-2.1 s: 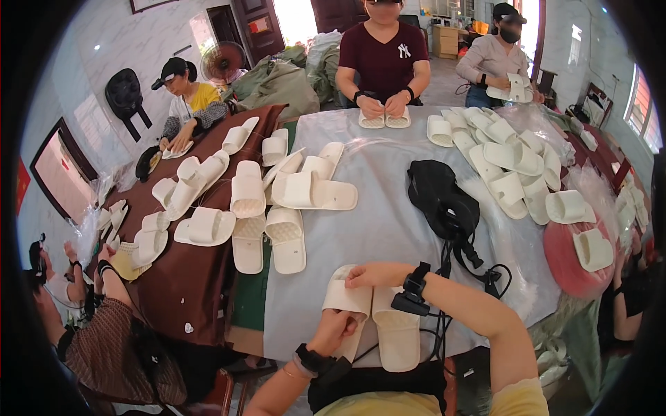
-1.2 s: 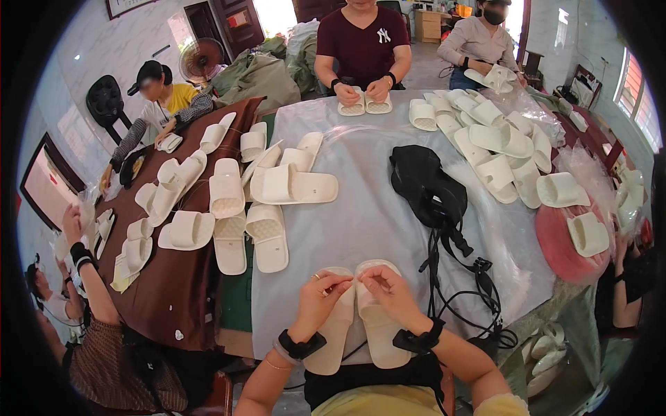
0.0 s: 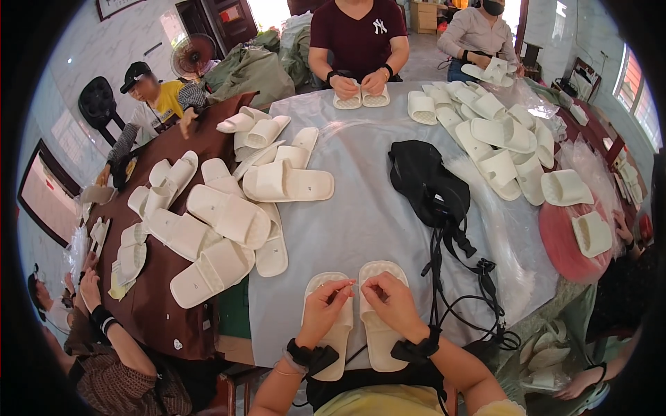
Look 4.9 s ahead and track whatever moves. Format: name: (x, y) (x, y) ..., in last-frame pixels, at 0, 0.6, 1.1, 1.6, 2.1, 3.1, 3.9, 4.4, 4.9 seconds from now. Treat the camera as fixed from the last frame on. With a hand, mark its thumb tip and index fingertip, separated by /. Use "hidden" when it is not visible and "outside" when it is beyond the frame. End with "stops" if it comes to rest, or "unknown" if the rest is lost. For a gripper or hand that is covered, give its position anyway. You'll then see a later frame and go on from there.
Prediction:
left hand: (347, 291)/(352, 282) (350, 293)/(355, 287) (350, 294)/(349, 298) (350, 292)/(348, 294) stops

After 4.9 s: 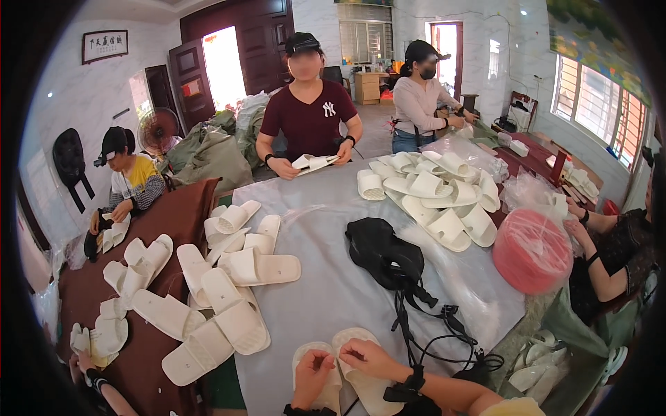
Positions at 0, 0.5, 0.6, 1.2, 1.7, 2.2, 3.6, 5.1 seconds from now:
white slide slipper: (316, 383) (316, 383) (316, 383) (316, 383) (314, 370) (471, 215) (472, 226) (472, 226)
white slide slipper: (365, 373) (365, 373) (365, 373) (365, 373) (353, 357) (492, 218) (497, 241) (497, 241)
white slide slipper: (200, 352) (200, 352) (200, 352) (200, 352) (200, 352) (200, 352) (301, 324) (316, 366)
white slide slipper: (235, 310) (235, 310) (235, 310) (235, 310) (235, 310) (235, 310) (235, 310) (357, 353)
left hand: (330, 358)/(328, 357) (329, 359)/(328, 357) (330, 359)/(329, 357) (326, 359)/(325, 358) (276, 371)/(275, 362) (272, 384)/(271, 378) (300, 344)/(292, 327) (316, 394)/(292, 380)
right hand: (343, 359)/(344, 355) (343, 359)/(344, 356) (343, 358)/(345, 356) (341, 363)/(340, 352) (347, 367)/(348, 326) (504, 204)/(521, 188) (378, 395)/(366, 375) (383, 368)/(378, 341)

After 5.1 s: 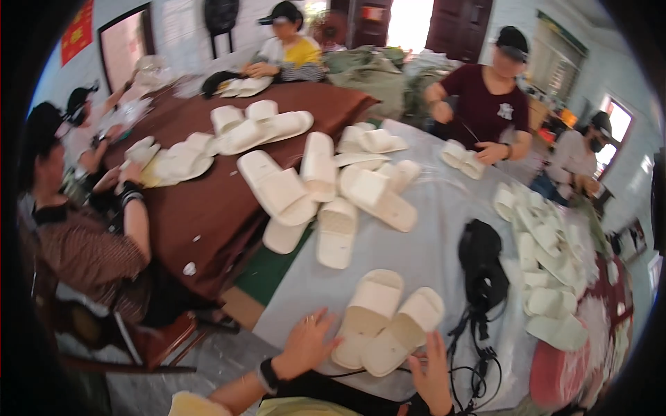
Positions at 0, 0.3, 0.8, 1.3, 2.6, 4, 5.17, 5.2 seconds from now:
white slide slipper: (404, 332) (400, 331) (400, 331) (400, 331) (400, 331) (414, 335) (423, 327) (423, 327)
left hand: (337, 340)/(329, 313) (265, 274)/(251, 256) (278, 244)/(273, 233) (268, 228)/(268, 227) (261, 235)/(260, 235) (244, 261)/(245, 259) (353, 345)/(366, 350) (349, 339)/(368, 347)
right hand: (409, 360)/(426, 335) (414, 367)/(422, 346) (413, 368)/(419, 352) (402, 372)/(408, 355) (399, 376)/(405, 357) (392, 363)/(408, 339) (386, 373)/(412, 339) (384, 375)/(412, 339)

